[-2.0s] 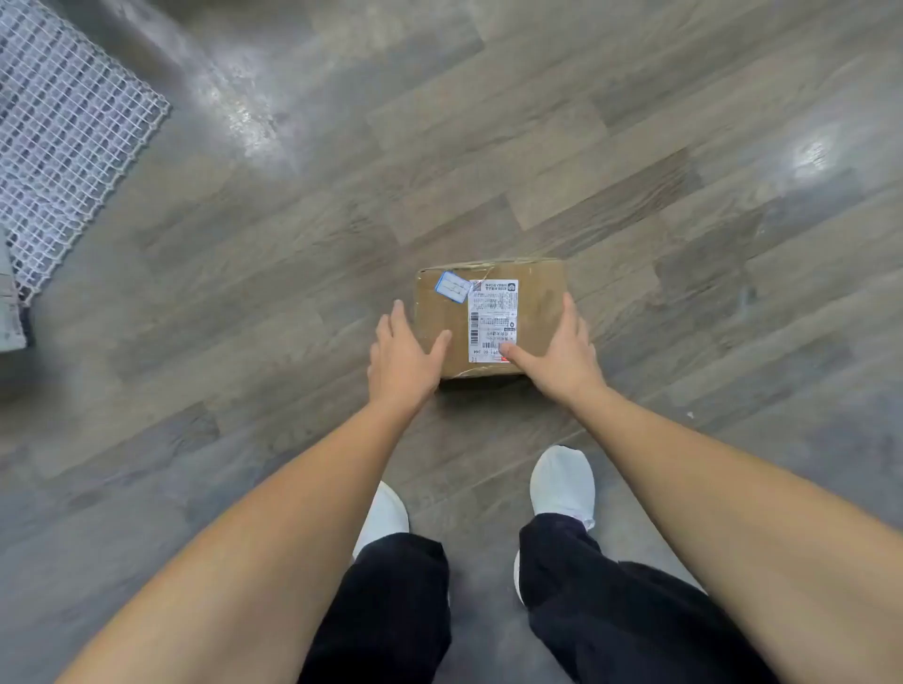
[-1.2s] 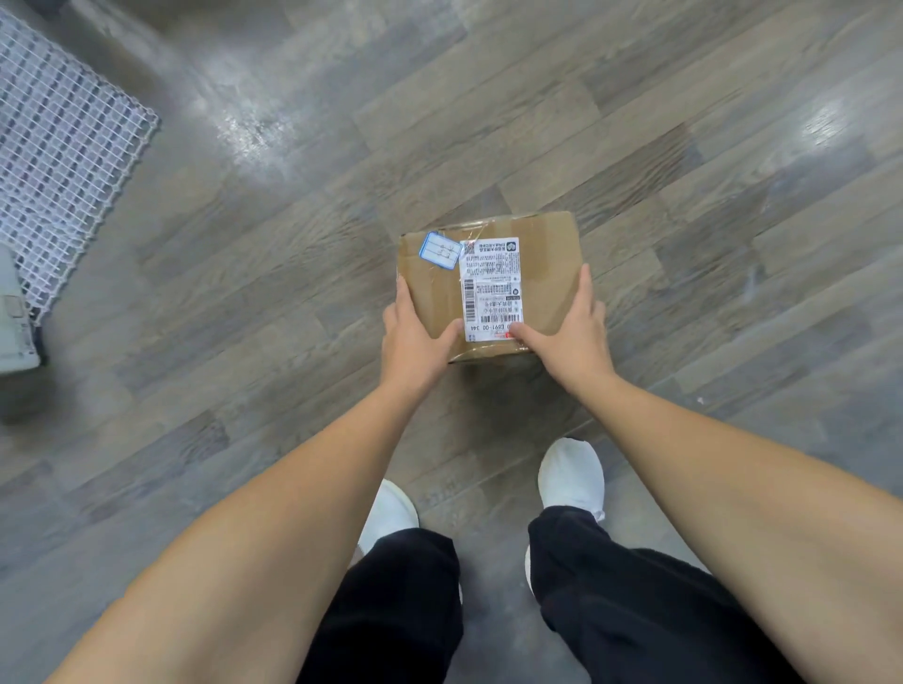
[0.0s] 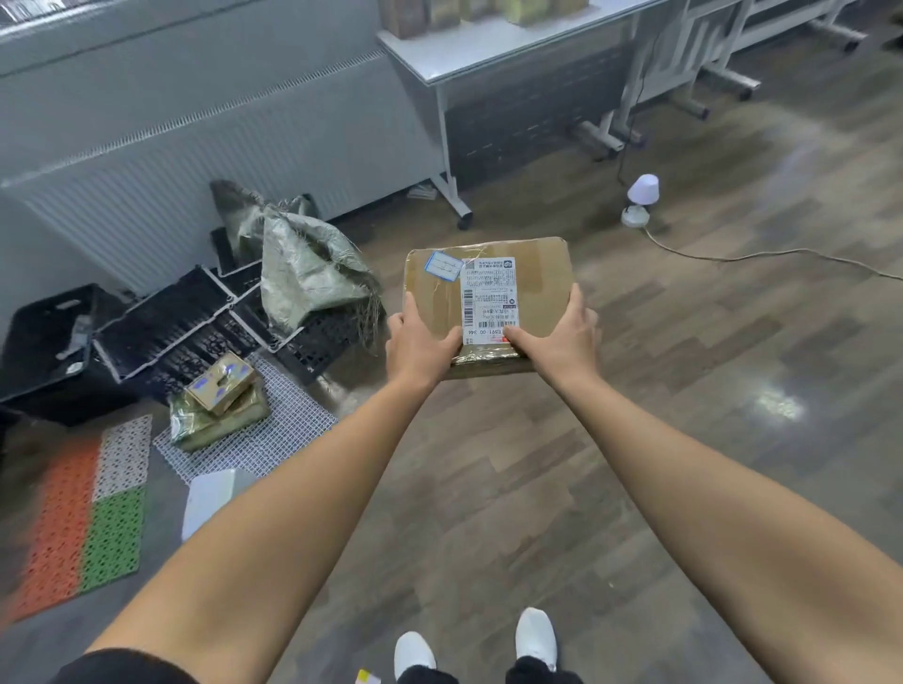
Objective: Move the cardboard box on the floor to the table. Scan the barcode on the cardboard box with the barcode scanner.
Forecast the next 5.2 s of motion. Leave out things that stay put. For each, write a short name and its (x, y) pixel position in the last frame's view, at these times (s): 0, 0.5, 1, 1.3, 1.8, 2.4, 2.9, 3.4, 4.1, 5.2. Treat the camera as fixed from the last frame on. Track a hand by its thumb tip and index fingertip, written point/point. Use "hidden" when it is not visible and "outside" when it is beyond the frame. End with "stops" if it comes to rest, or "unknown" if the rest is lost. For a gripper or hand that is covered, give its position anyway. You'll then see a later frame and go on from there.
flat cardboard box with white label and blue sticker: (488, 303) (487, 280) (477, 202) (487, 168) (498, 106) (498, 69) (489, 46) (481, 37) (472, 46) (474, 70)
left hand: (464, 326)/(411, 292) (460, 289)/(408, 262) (437, 180)/(408, 166) (453, 135)/(425, 122) (485, 64)/(453, 50) (478, 22)/(454, 16) outside outside outside (461, 16)/(439, 17)
right hand: (506, 326)/(579, 285) (501, 286)/(562, 247) (470, 181)/(526, 154) (485, 137)/(536, 114) (513, 63)/(554, 42) (502, 20)/(535, 3) outside outside outside (472, 10)/outside

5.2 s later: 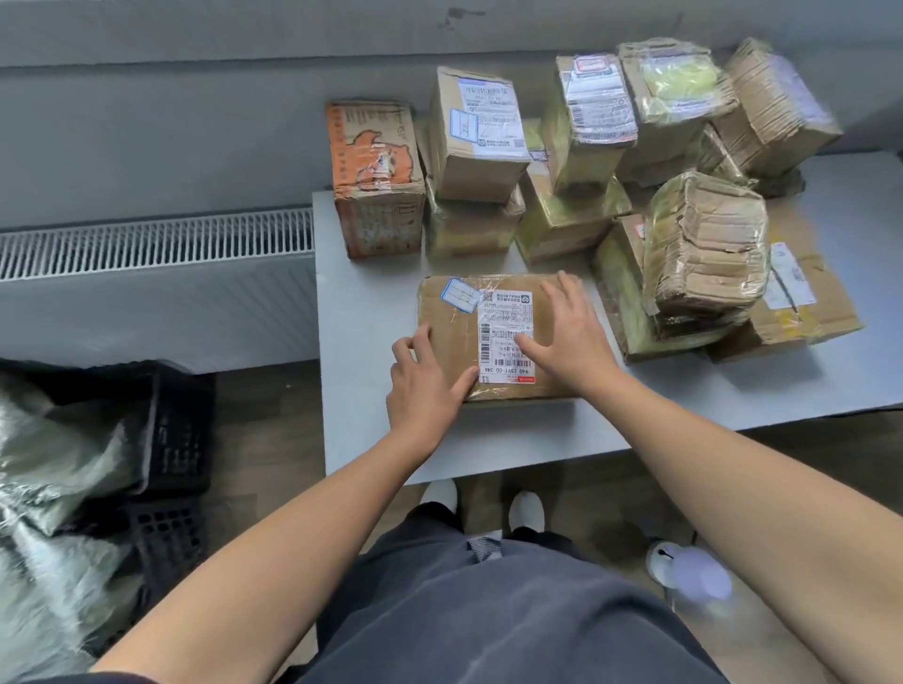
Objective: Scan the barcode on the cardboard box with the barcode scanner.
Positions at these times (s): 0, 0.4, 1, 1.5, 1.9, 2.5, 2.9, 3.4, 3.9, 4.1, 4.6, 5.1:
flat cardboard box with white label and blue sticker: (501, 337) (500, 334) (506, 348) (503, 342) (491, 346) stops
left hand: (475, 366)/(424, 327) (471, 361)/(425, 326) (532, 376)/(476, 341) (507, 364)/(484, 319) (496, 357)/(484, 318) (753, 415)/(749, 387) outside outside outside outside outside outside
right hand: (515, 336)/(547, 280) (525, 345)/(533, 283) (567, 376)/(582, 327) (557, 397)/(577, 345) (547, 387)/(563, 344) (785, 437)/(789, 420) outside outside outside outside outside outside

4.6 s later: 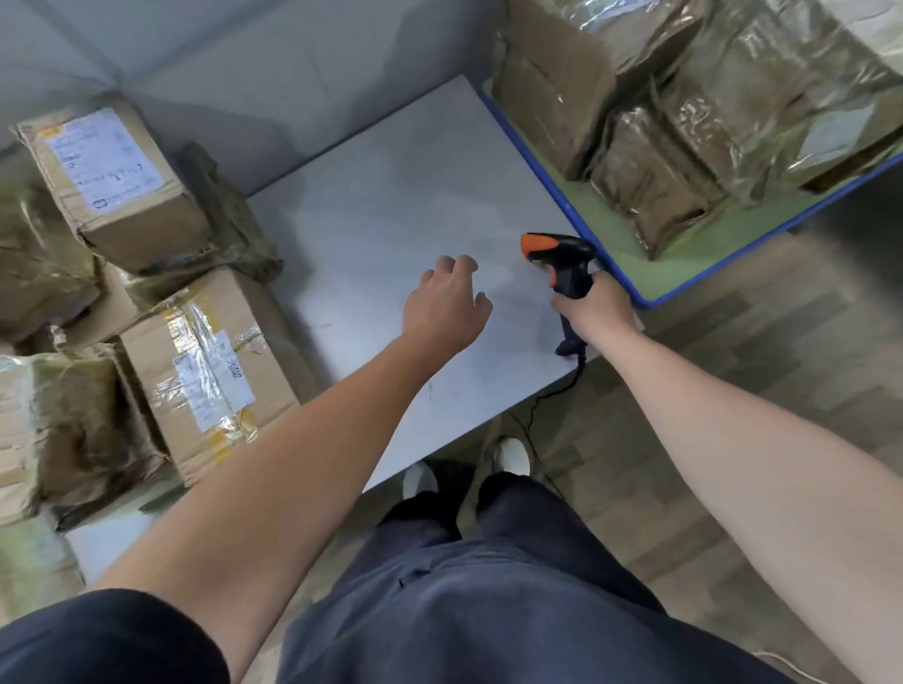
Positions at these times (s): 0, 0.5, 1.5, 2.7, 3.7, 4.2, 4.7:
black and orange barcode scanner: (566, 278) (504, 240) (11, 492) outside outside (38, 513) (96, 512)
left hand: (480, 288)/(469, 261) (378, 278)/(366, 249) outside outside outside outside outside
right hand: (559, 296)/(570, 294) (472, 272)/(475, 281) outside outside outside outside (48, 548)/(88, 507)

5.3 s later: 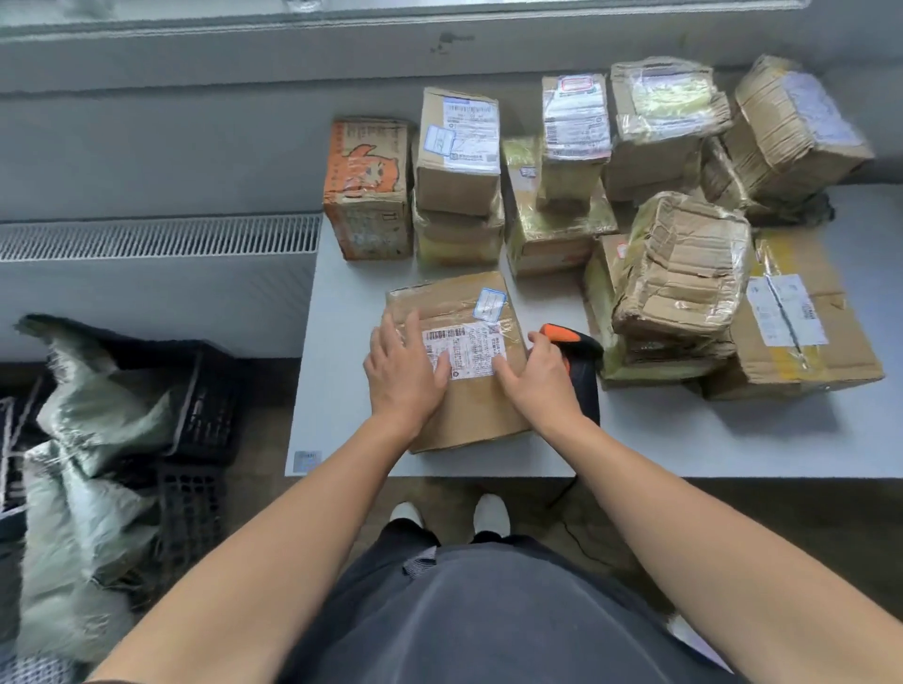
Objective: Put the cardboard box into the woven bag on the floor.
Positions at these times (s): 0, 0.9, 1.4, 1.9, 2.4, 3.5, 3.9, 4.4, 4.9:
flat cardboard box with white label and blue sticker: (459, 358) (201, 482) outside outside outside (128, 555) (128, 555) (130, 554) (75, 575)
green woven bag: (82, 553) (82, 553) (82, 553) (82, 553) (82, 553) (82, 553) (82, 553) (120, 543) (69, 527)
left hand: (444, 353)/(410, 312) (181, 519)/(113, 507) outside outside outside (75, 599)/(41, 560) (126, 562)/(54, 552) (65, 586)/(39, 558) outside
right hand: (496, 355)/(529, 336) (226, 479)/(247, 419) outside outside outside (127, 550)/(152, 510) (132, 548)/(148, 512) (135, 548)/(157, 511) (68, 568)/(99, 527)

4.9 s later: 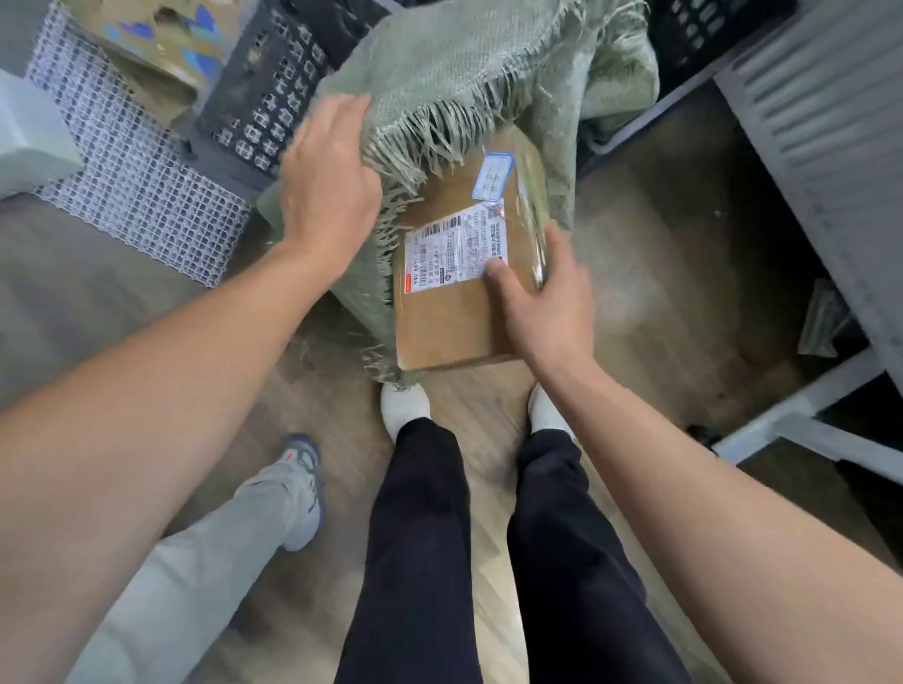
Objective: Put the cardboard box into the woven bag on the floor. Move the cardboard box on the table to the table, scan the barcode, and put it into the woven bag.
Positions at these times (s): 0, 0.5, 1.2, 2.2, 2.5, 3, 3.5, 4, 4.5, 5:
flat cardboard box with white label and blue sticker: (466, 254) (417, 177) stops
green woven bag: (437, 120) (421, 143) (419, 133) outside stops
left hand: (334, 160)/(355, 82) (325, 158)/(286, 58) (419, 280)/(399, 253) unknown
right hand: (490, 251)/(545, 214) (431, 212)/(469, 153) (470, 266)/(482, 226) unknown

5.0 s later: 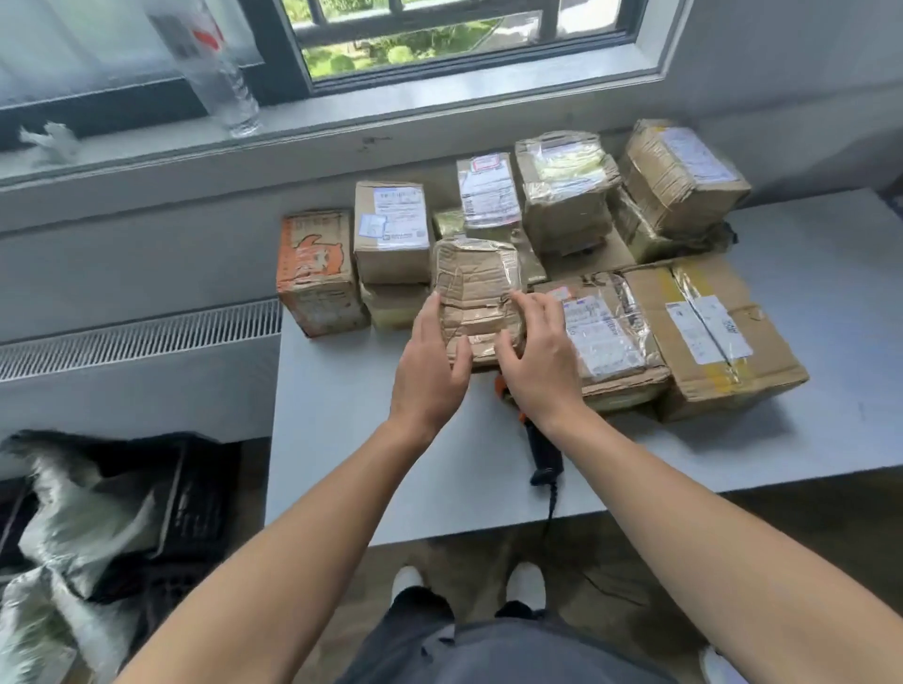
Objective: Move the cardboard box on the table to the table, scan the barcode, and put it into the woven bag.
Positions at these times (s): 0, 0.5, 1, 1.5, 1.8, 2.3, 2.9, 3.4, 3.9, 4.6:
black and orange barcode scanner: (538, 437) (538, 437) (538, 437) (538, 437) (538, 437) (538, 437) (538, 437) (535, 414) (478, 395) (406, 410)
small crumpled taped cardboard box: (477, 299) (376, 404) (377, 402) (412, 388) (367, 396) (435, 394) (379, 397) stops
left hand: (462, 337)/(436, 291) (347, 444)/(323, 404) (329, 429)/(342, 409) (371, 419)/(365, 389) (328, 423)/(318, 394) (409, 441)/(408, 412) (411, 422)/(411, 389) (495, 454)/(497, 426) (418, 413)/(418, 392) (346, 424)/(339, 404)
right hand: (507, 329)/(512, 294) (382, 437)/(389, 403) (348, 430)/(369, 424) (389, 417)/(406, 408) (353, 426)/(356, 423) (448, 428)/(456, 401) (446, 417)/(460, 394) (533, 441)/(556, 433) (470, 431)/(485, 413) (402, 428)/(403, 434)

